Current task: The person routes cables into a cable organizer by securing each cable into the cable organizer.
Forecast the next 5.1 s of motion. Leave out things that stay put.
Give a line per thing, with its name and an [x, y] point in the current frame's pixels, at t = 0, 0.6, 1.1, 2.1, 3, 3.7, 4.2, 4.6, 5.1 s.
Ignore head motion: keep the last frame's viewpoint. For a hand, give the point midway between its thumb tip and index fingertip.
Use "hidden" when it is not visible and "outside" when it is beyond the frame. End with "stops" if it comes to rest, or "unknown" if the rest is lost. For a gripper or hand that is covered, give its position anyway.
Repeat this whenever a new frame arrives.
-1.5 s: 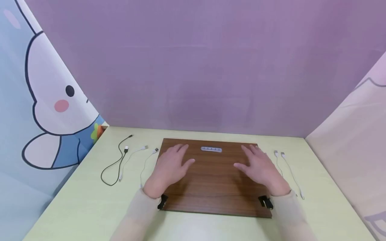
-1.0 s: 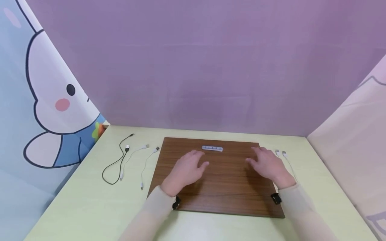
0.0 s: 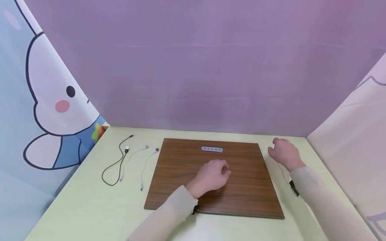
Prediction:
white USB cable: [283, 173] [283, 173] [285, 173] [279, 172] [273, 169] [272, 165] [265, 164] [260, 164] [251, 161]
left hand: [228, 171] [241, 174] [243, 175] [251, 177] [266, 178] [272, 177] [263, 177] [254, 179] [245, 180]
right hand: [271, 146] [275, 153] [276, 154] [271, 155] [267, 153] [265, 151] [260, 150] [256, 149] [249, 147]

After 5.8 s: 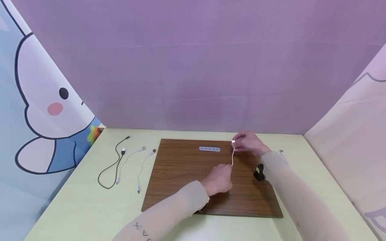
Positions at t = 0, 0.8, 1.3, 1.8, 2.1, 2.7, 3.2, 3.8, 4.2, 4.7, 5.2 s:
white USB cable: [232, 161] [218, 159] [215, 156] [214, 156] [214, 156] [214, 157] [213, 157] stops
left hand: [229, 180] [214, 177] [214, 174] [213, 175] [214, 175] [215, 178] stops
right hand: [232, 143] [217, 140] [213, 138] [212, 141] [211, 141] [211, 142] [211, 143] [211, 143] [211, 144] [216, 142] [229, 146]

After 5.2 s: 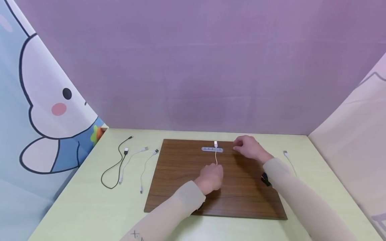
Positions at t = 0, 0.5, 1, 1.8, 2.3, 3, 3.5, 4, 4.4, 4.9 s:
white USB cable: [294, 170] [294, 170] [294, 170] [294, 170] [303, 194] [287, 176] [275, 164] [278, 165] [275, 162] [267, 162]
right hand: [233, 146] [251, 145] [274, 140] [286, 152] [285, 155] [274, 154] [267, 152] [264, 148] [258, 146] [248, 144]

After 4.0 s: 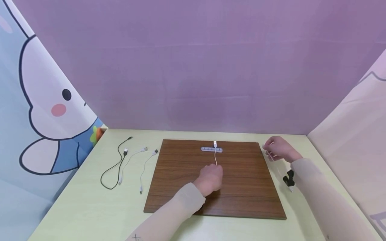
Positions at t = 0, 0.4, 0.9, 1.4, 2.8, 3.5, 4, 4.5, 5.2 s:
white USB cable: [275, 165] [271, 162] [264, 162] [253, 163] [232, 160] [226, 157] [224, 159] [221, 160] [220, 160]
left hand: [217, 181] [216, 182] [216, 182] [216, 182] [234, 176] [226, 176] [224, 178] stops
right hand: [263, 148] [258, 146] [247, 144] [235, 144] [221, 138] [221, 135] [220, 139] [217, 141] [217, 142]

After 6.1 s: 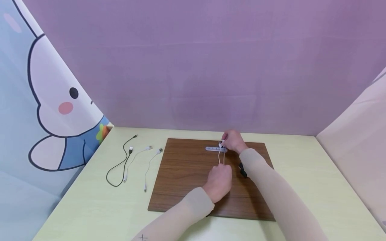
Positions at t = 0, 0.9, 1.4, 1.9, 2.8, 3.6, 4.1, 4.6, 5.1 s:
white USB cable with dark plug: [148, 168] [148, 168] [148, 168] [148, 168] [148, 168] [148, 168] [147, 188] [146, 192] [149, 190]
left hand: [227, 178] [229, 183] [226, 182] [208, 169] [181, 152] [162, 150] [160, 153] [160, 152] [166, 147]

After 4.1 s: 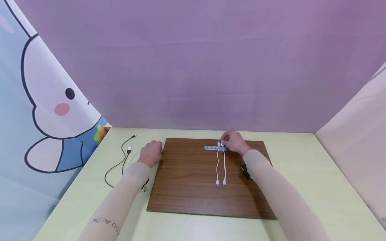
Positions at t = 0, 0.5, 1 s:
left hand: [158, 153] [158, 152] [164, 147]

